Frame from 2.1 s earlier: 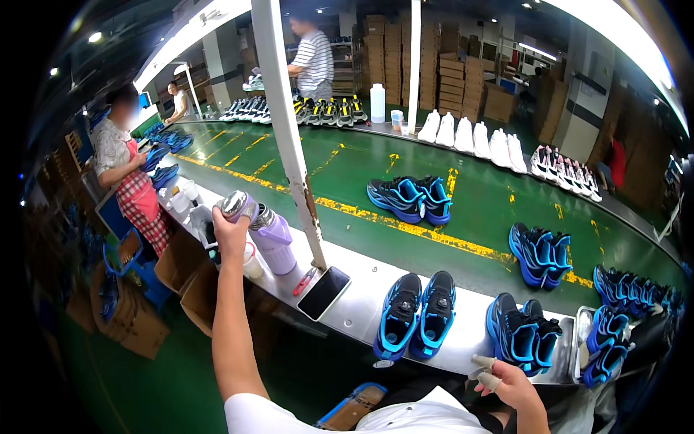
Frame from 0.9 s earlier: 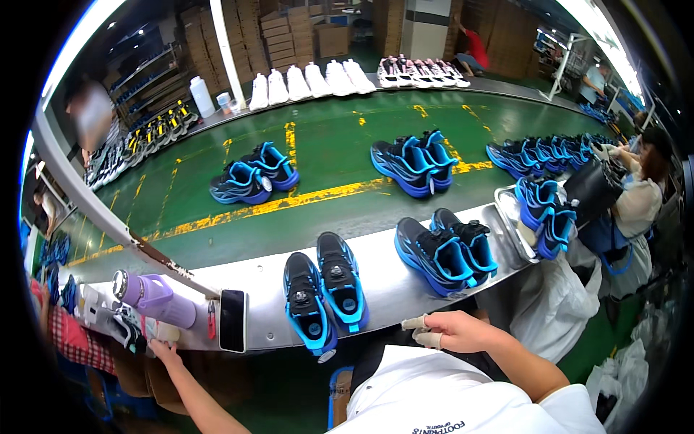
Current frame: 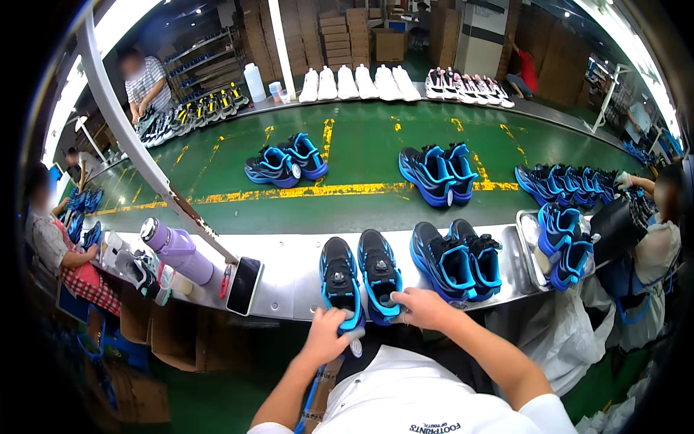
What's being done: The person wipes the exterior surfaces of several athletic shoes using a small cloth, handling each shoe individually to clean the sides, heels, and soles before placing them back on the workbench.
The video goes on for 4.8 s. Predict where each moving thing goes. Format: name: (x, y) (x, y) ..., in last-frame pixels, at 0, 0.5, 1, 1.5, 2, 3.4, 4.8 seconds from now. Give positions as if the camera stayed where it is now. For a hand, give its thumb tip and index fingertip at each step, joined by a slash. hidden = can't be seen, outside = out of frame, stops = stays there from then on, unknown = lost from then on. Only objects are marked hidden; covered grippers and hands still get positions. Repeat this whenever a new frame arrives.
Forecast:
black and blue sneaker with round tag: (340, 282) (346, 287) (344, 286) (343, 280) (337, 267) (345, 270) (354, 277)
left hand: (359, 330)/(351, 319) (349, 276)/(342, 269) (349, 282)/(350, 269) (321, 294)/(325, 289) (349, 310)/(357, 302) (361, 309)/(369, 306) (359, 311)/(369, 305)
right hand: (400, 317)/(393, 299) (369, 322)/(362, 313) (354, 325)/(341, 314) (360, 325)/(349, 316) (350, 296)/(320, 291) (367, 294)/(324, 286) (375, 232)/(368, 218)

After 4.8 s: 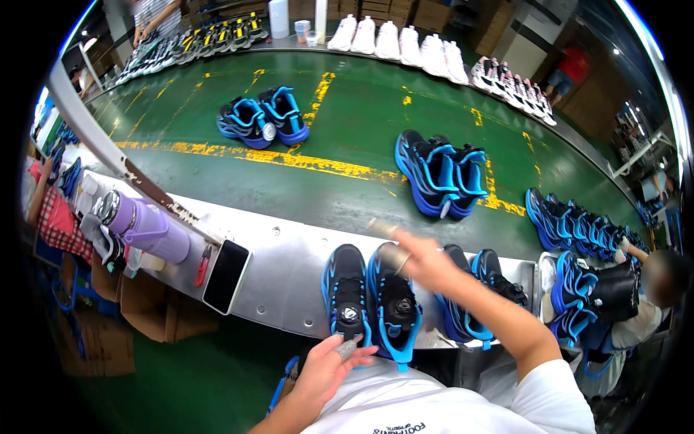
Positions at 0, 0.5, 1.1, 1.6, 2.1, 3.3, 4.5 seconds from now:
black and blue sneaker with round tag: (347, 295) (363, 297) stops
black and blue sneaker: (395, 303) (396, 296) (403, 297) (409, 294) (413, 296) (338, 140) (338, 140)
black and blue sneaker with round tag: (425, 174) (425, 174) (425, 174) (425, 174) (425, 174) (427, 165) (375, 297)
black and blue sneaker: (463, 179) (463, 179) (463, 179) (463, 179) (463, 179) (457, 174) (421, 296)
left hand: (350, 343)/(360, 335) (390, 360)/(388, 337) (411, 337)/(419, 331) (416, 341)/(428, 326) (424, 337)/(433, 326) (425, 189)/(437, 174) (395, 317)/(407, 301)
right hand: (384, 254)/(377, 231) (397, 321)/(376, 301) (412, 320)/(382, 292) (424, 312)/(395, 286) (428, 319)/(398, 304) (435, 319)/(430, 300) (437, 313)/(434, 287)

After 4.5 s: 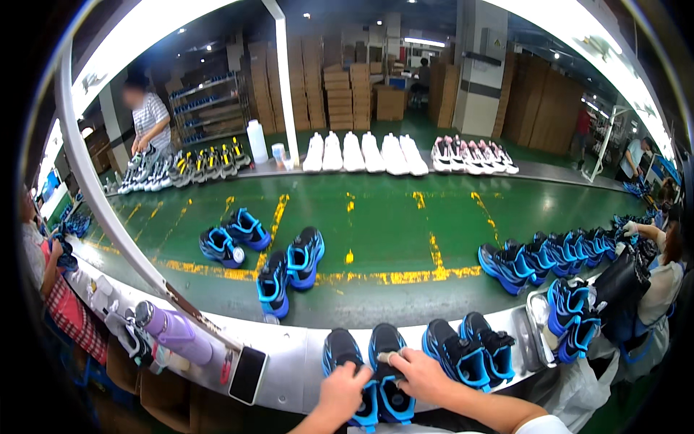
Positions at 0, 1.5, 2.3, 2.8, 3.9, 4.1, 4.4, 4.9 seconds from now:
black and blue sneaker with round tag: (346, 374) (354, 370) (358, 371) (361, 373) (363, 368) stops
black and blue sneaker: (390, 370) (396, 367) (398, 370) (402, 370) (400, 360) (402, 360) (407, 364) (405, 359)
left hand: (362, 388)/(369, 374) (375, 378)/(373, 367) (363, 392)/(365, 378) (367, 390)/(367, 374) (404, 400)/(409, 392) (405, 399)/(411, 392) (379, 385)/(372, 371) (406, 401)/(415, 396)
right hand: (397, 380)/(387, 359) (404, 378)/(400, 366) (404, 383)/(395, 369) (403, 385)/(398, 373) (409, 383)/(398, 372) (410, 382)/(402, 370) (414, 378)/(402, 359) (416, 384)/(396, 374)

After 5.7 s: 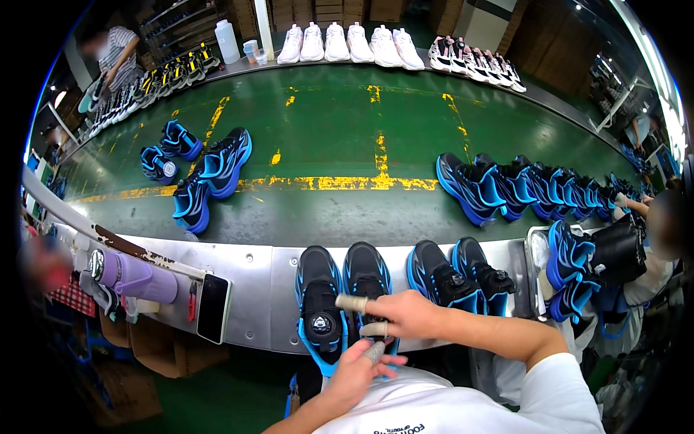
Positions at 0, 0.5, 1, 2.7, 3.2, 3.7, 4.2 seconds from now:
left hand: (382, 346)/(390, 341) (319, 333)/(311, 312) (339, 339)/(338, 312) (331, 356)/(341, 349) (334, 348)/(346, 336) (321, 325)/(310, 319) (337, 330)/(329, 315)
right hand: (368, 335)/(343, 304) (368, 307)/(355, 275) (359, 296)/(347, 277) (349, 331)/(318, 306) (336, 331)/(309, 316) (339, 337)/(322, 288) (348, 337)/(330, 296)

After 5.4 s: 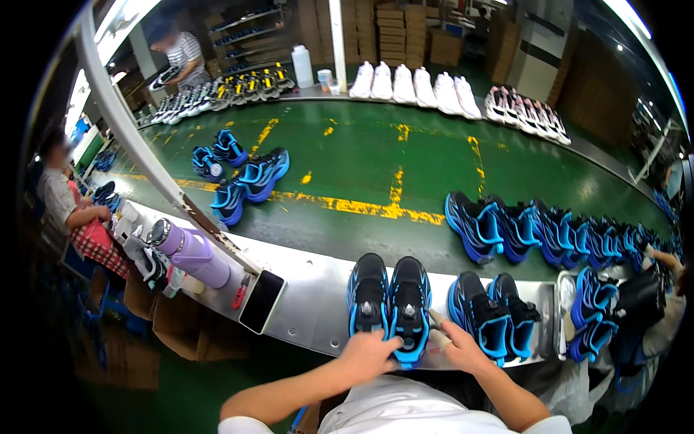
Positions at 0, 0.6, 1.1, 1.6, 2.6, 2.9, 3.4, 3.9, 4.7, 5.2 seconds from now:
black and blue sneaker with round tag: (369, 298) (288, 186) stops
black and blue sneaker: (409, 308) (317, 183) stops
black, white and grey sneaker: (150, 264) (150, 264) (159, 262) (143, 359) (384, 315) (387, 314) (393, 314) (398, 311) (401, 309) (404, 307)
left hand: (394, 361)/(396, 342) (286, 284)/(283, 273) (166, 288)/(154, 273) (125, 354)/(122, 352) (351, 328)/(351, 312) (356, 325)/(357, 314) (368, 341)/(372, 348) (375, 343)/(385, 343) (386, 359)/(400, 355) (392, 363)/(406, 358)
right hand: (430, 336)/(433, 313) (416, 352)/(409, 341) (380, 359)/(377, 348) (382, 359)/(367, 347) (402, 316)/(372, 284) (390, 319)/(373, 297) (403, 332)/(381, 316) (395, 338)/(371, 308) (400, 346)/(372, 320) (396, 348)/(372, 320)

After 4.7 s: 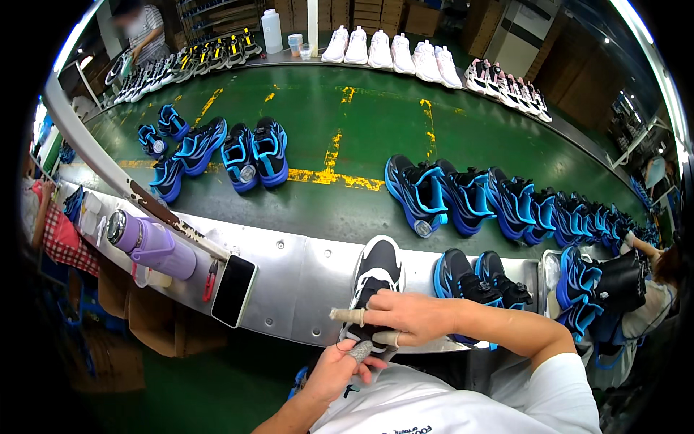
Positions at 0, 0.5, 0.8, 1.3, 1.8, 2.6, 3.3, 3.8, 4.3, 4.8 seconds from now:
left hand: (362, 350)/(377, 344) (370, 355)/(385, 348) (369, 354)/(386, 347) (371, 356)/(387, 348) (377, 352)/(389, 346) (383, 350)/(395, 341) (372, 346)/(372, 341) (389, 330)/(398, 311) (390, 325)/(397, 304) (374, 328)/(377, 321)
right hand: (377, 336)/(343, 310) (373, 339)/(342, 308) (380, 343)/(348, 319) (381, 337)/(351, 314) (383, 332)/(351, 312) (384, 333)/(358, 317) (391, 292)/(386, 266) (384, 280)/(388, 253) (393, 276)/(392, 254) (406, 284)/(400, 268)

